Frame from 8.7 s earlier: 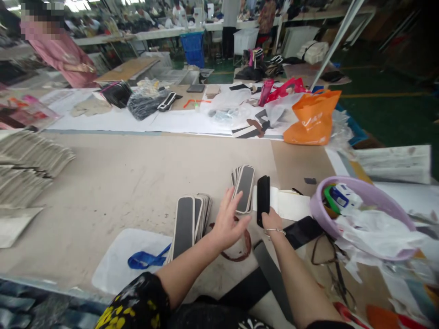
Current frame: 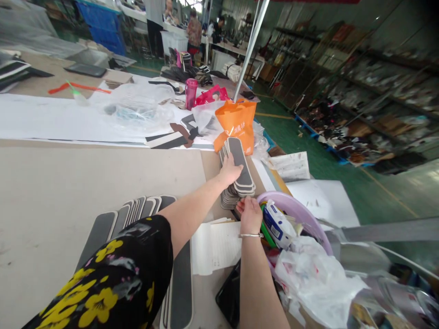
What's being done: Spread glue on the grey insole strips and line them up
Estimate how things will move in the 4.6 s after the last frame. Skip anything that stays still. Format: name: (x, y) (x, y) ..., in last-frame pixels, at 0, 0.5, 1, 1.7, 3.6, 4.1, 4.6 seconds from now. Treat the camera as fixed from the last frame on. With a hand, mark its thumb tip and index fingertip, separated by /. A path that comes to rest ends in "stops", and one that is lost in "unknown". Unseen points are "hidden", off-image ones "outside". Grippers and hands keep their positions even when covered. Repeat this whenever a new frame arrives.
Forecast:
stack of grey insole strips: (130, 216) (130, 216) (130, 216) (130, 216) (132, 262) (137, 245) (126, 249)
left hand: (244, 166)/(236, 152) (223, 177)/(221, 176) (220, 203)/(222, 202) (215, 219)/(216, 209) (109, 261)/(107, 249) (126, 247)/(124, 238) (128, 246)/(127, 240)
right hand: (247, 195)/(243, 200) (231, 214)/(227, 214) (232, 216)/(227, 212) (225, 216)/(226, 210) (191, 269)/(200, 256) (172, 236)/(189, 225) (150, 243)/(174, 222)

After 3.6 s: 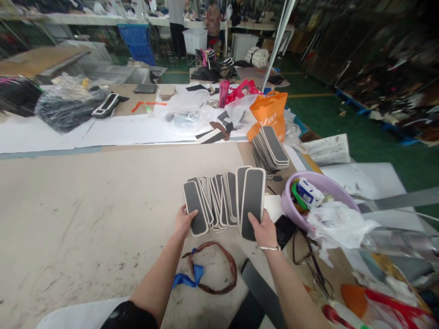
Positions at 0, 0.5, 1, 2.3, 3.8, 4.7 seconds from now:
stack of grey insole strips: (223, 201) (216, 199) (213, 199) (208, 201) (178, 214) (179, 196)
left hand: (198, 210)/(193, 205) (203, 204)/(199, 201) (207, 202)/(203, 201) (203, 205)/(202, 200) (168, 226)/(173, 217) (178, 216)/(177, 205)
right hand: (249, 212)/(252, 209) (228, 200)/(237, 196) (217, 202)/(227, 193) (211, 202)/(214, 198) (208, 209)/(212, 181) (197, 205)/(201, 192)

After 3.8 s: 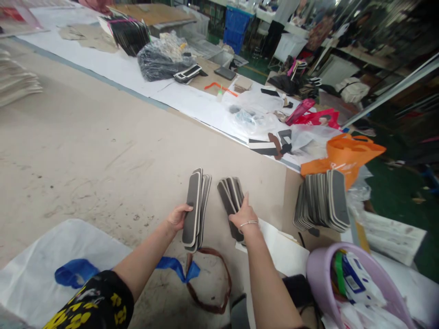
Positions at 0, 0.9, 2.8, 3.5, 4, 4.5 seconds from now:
stack of grey insole strips: (213, 209) (222, 198) (219, 208) (223, 211) (225, 213) (224, 219)
left hand: (192, 211)/(199, 205) (211, 210)/(213, 199) (212, 191)/(207, 182) (221, 200)/(216, 195) (222, 202)/(216, 188) (222, 206)/(217, 193)
right hand: (233, 217)/(250, 194) (230, 210)/(238, 199) (227, 206)/(244, 200) (233, 201)/(239, 202) (230, 201)/(232, 202) (231, 202)/(231, 208)

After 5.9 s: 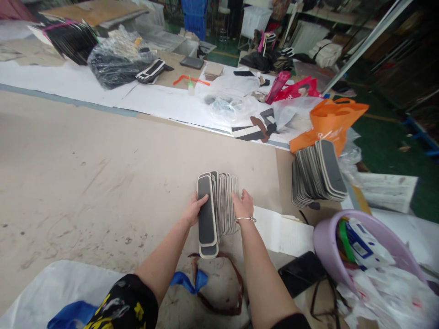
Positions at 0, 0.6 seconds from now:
right hand: (231, 194)/(238, 191) (222, 196)/(236, 196)

